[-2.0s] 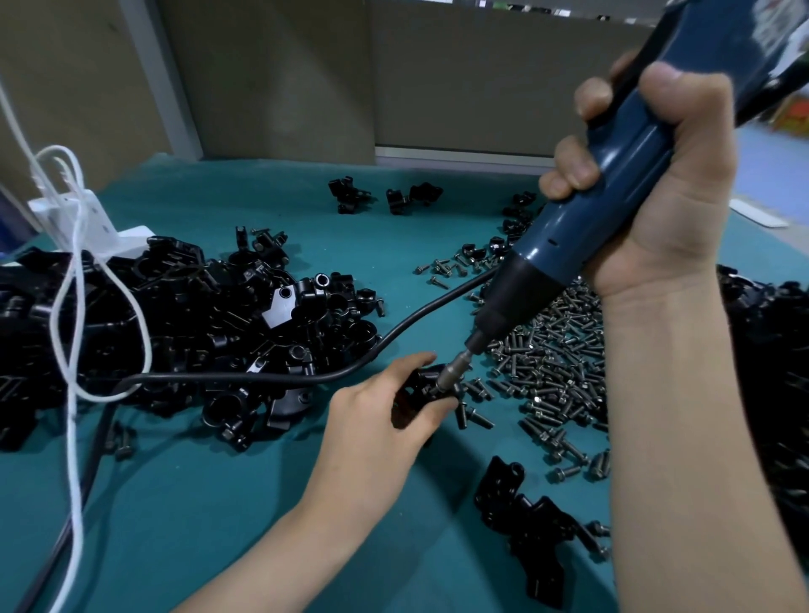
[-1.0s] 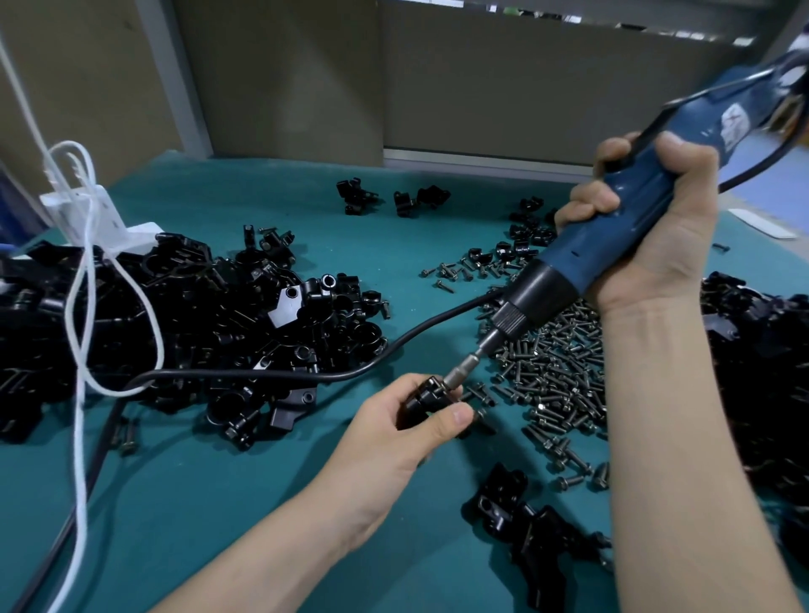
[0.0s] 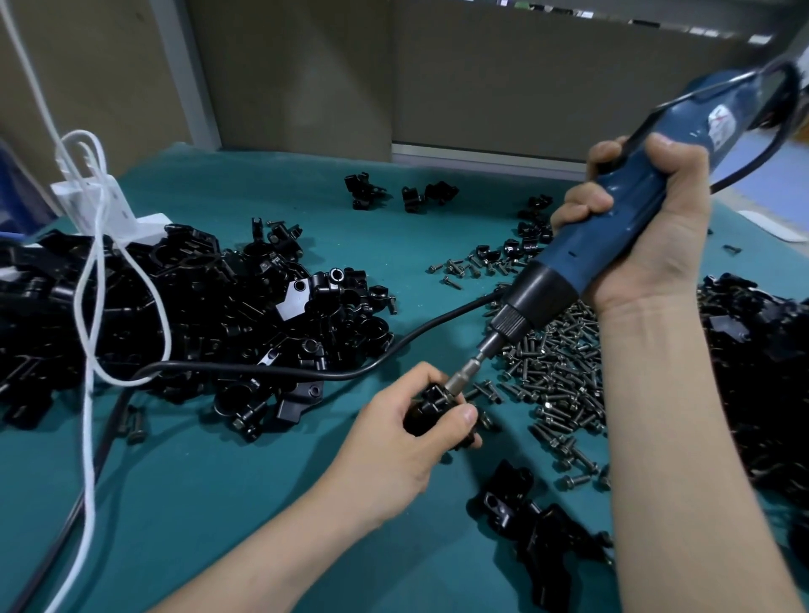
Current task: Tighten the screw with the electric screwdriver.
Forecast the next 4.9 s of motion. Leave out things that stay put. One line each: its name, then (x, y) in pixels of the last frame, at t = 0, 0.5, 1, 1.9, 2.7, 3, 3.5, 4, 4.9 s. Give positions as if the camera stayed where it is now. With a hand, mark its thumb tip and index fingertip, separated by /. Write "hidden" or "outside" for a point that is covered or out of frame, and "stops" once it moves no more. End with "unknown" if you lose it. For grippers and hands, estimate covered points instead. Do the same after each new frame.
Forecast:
blue electric screwdriver: (617, 215) (639, 217) (565, 246) (610, 211) (595, 213) (595, 208) (602, 209) (598, 186) (588, 202)
black bracket with clamp and screws: (430, 409) (421, 406) (421, 408) (424, 399) (434, 415) (435, 413) (441, 420) (439, 424) (442, 428)
left hand: (475, 409)/(461, 416) (455, 401)/(442, 414) (449, 391)/(434, 417) (468, 398)/(451, 399) (480, 435)/(431, 428) (482, 432)/(446, 432) (485, 443)/(455, 435) (478, 441)/(446, 425) (485, 443)/(444, 426)
right hand: (630, 142)/(618, 153) (643, 137)/(633, 154) (554, 165)/(550, 180) (622, 129)/(615, 149) (600, 130)/(595, 147) (603, 127)/(602, 145) (609, 124)/(604, 143) (604, 96)/(599, 112) (583, 111)/(582, 123)

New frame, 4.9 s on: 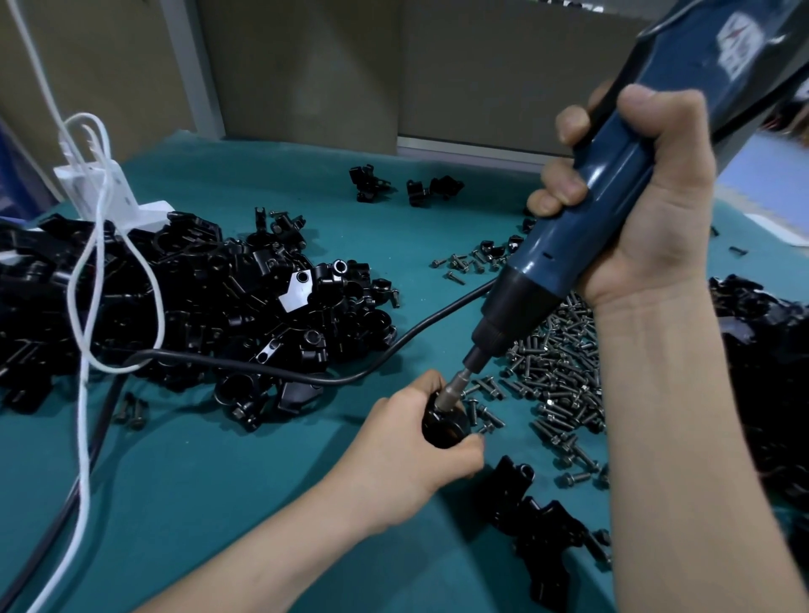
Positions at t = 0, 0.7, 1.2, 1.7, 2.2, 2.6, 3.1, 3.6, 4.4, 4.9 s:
blue electric screwdriver: (600, 196) (596, 197) (667, 214) (504, 326) (492, 342) (606, 268) (592, 233) (578, 221) (576, 214) (570, 216)
black bracket with clamp and screws: (444, 422) (450, 428) (405, 378) (392, 374) (387, 368) (391, 375) (397, 381) (399, 388) stops
left hand: (486, 438)/(445, 421) (488, 441)/(448, 428) (461, 380)/(438, 374) (392, 319)/(417, 354) (388, 318)/(419, 357) (399, 330)/(413, 361) (435, 370)/(419, 377) (429, 376)/(417, 384) stops
right hand: (599, 101)/(598, 114) (598, 101)/(592, 117) (693, 100)/(655, 126) (459, 277)/(480, 297) (455, 320)/(482, 324) (600, 195)/(568, 217) (593, 176)/(595, 179) (573, 166)/(582, 169) (565, 159)/(571, 158) (562, 157)/(564, 156)

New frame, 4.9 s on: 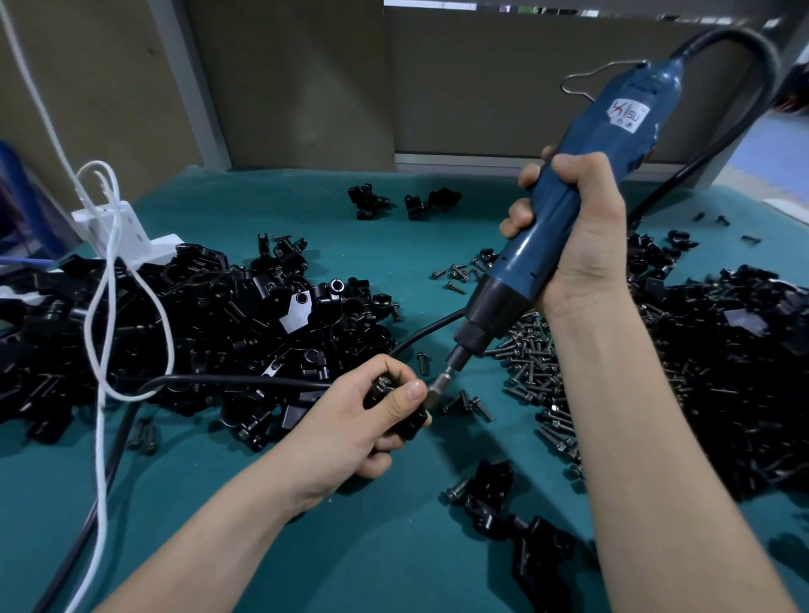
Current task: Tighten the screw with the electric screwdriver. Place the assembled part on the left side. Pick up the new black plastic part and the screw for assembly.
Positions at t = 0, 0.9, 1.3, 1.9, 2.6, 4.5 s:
blue electric screwdriver: (552, 221) (540, 219) (583, 220) (659, 222) (471, 318) (462, 331)
black bracket with clamp and screws: (396, 407) (397, 415) (400, 442) (406, 504) hidden hidden
left hand: (427, 388)/(417, 400) (406, 368)/(414, 398) unknown

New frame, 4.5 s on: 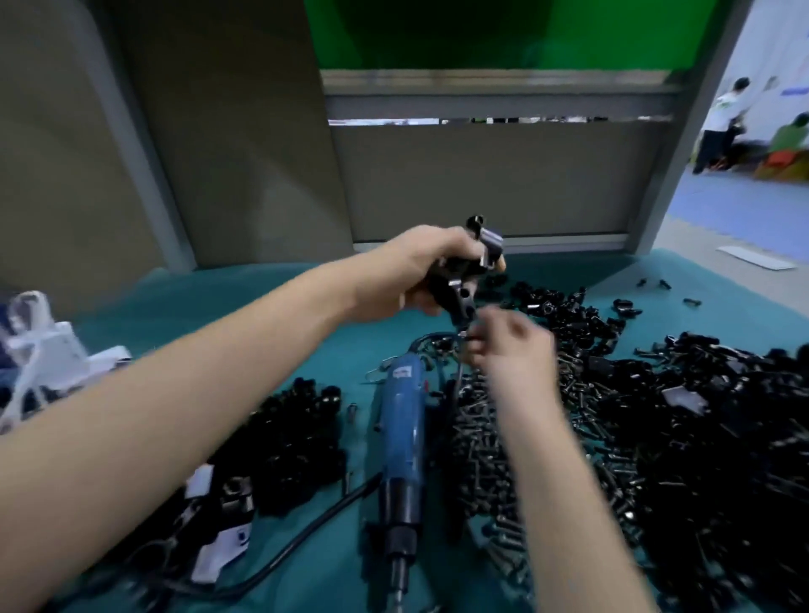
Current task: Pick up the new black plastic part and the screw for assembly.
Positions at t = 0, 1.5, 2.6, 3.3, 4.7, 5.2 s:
black plastic bracket body: (460, 272) (300, 541) (310, 542) (327, 580) (327, 587) (320, 580)
small black clamp cap: hidden (349, 517) (328, 518) (348, 557) (334, 576) (325, 570)
left hand: (483, 250)/(502, 268) (327, 558)/(335, 501) (311, 531)/(334, 505) outside/(332, 550) outside/(332, 564) outside/(328, 545)
right hand: (467, 305)/(455, 316) (351, 538)/(338, 495) (322, 561)/(324, 489) (328, 598)/(327, 522) outside/(341, 565) (520, 401)/(512, 394)

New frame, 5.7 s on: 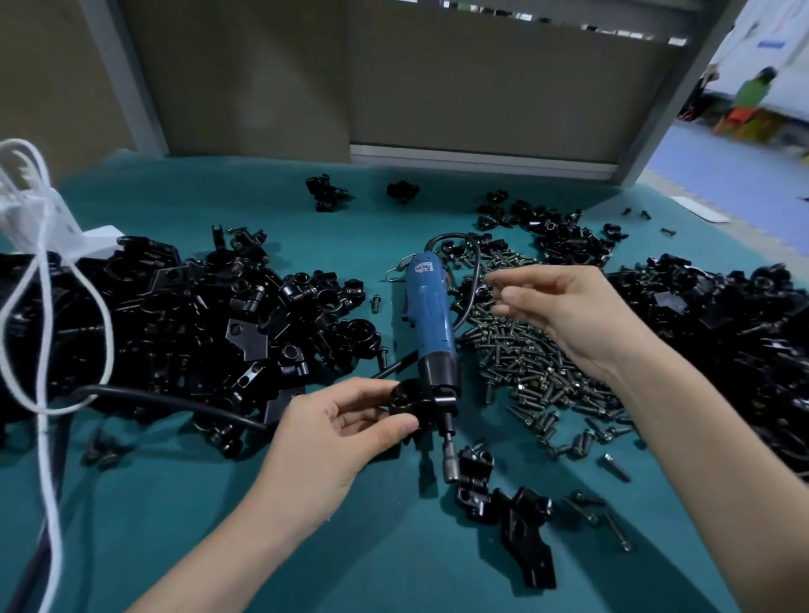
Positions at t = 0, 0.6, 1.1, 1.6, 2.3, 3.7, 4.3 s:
black plastic bracket body: (413, 404) (405, 413) (416, 409) (417, 404) (416, 404) (373, 380) (317, 391)
small black clamp cap: (421, 397) (411, 405) (425, 399) (427, 394) (425, 396) (384, 368) (332, 375)
metal flange screw: (493, 289) (402, 397) (403, 397) (403, 391) (402, 393) (366, 358) (312, 366)
metal flange screw: hidden hidden hidden (546, 299) (448, 382) hidden (362, 366)
left hand: (417, 431)/(416, 383) (422, 433)/(419, 394) (421, 440)/(420, 387) (420, 436)/(419, 385) (419, 436)/(422, 387) (391, 376)/(387, 319) (362, 366)/(367, 376)
right hand: (503, 296)/(489, 275) (401, 376)/(377, 387) (474, 277)/(468, 276) (550, 301)/(541, 294) (452, 378)/(438, 378) (376, 359)/(373, 374) (387, 268)/(396, 309)

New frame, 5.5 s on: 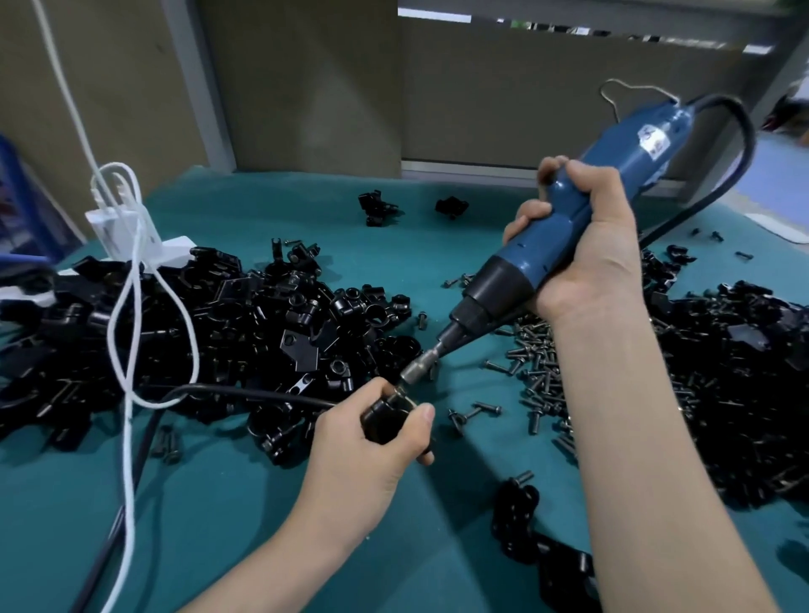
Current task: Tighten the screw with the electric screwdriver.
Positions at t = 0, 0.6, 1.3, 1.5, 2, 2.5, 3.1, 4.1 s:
blue electric screwdriver: (556, 230) (552, 220) (546, 224) (543, 224) (537, 223) (543, 215) (599, 216) (560, 220)
small black clamp cap: (394, 411) (398, 414) (398, 415) (396, 416) (397, 416) (400, 419) (380, 400) (385, 416)
metal flange screw: (397, 392) (398, 400) (397, 404) (394, 404) (392, 407) (388, 406) (367, 396) (376, 410)
left hand: (435, 402)/(414, 426) (432, 409)/(418, 429) (436, 409)/(418, 433) (435, 406)/(420, 433) (431, 409)/(416, 430) (434, 415)/(425, 448) (398, 361)/(410, 420) (404, 380)/(410, 438)
right hand: (549, 165)/(556, 170) (541, 158)/(549, 155) (535, 162)/(541, 160) (530, 165)/(538, 160) (522, 163)/(529, 156) (539, 150)/(533, 135) (622, 147)/(602, 117) (560, 156)/(547, 141)

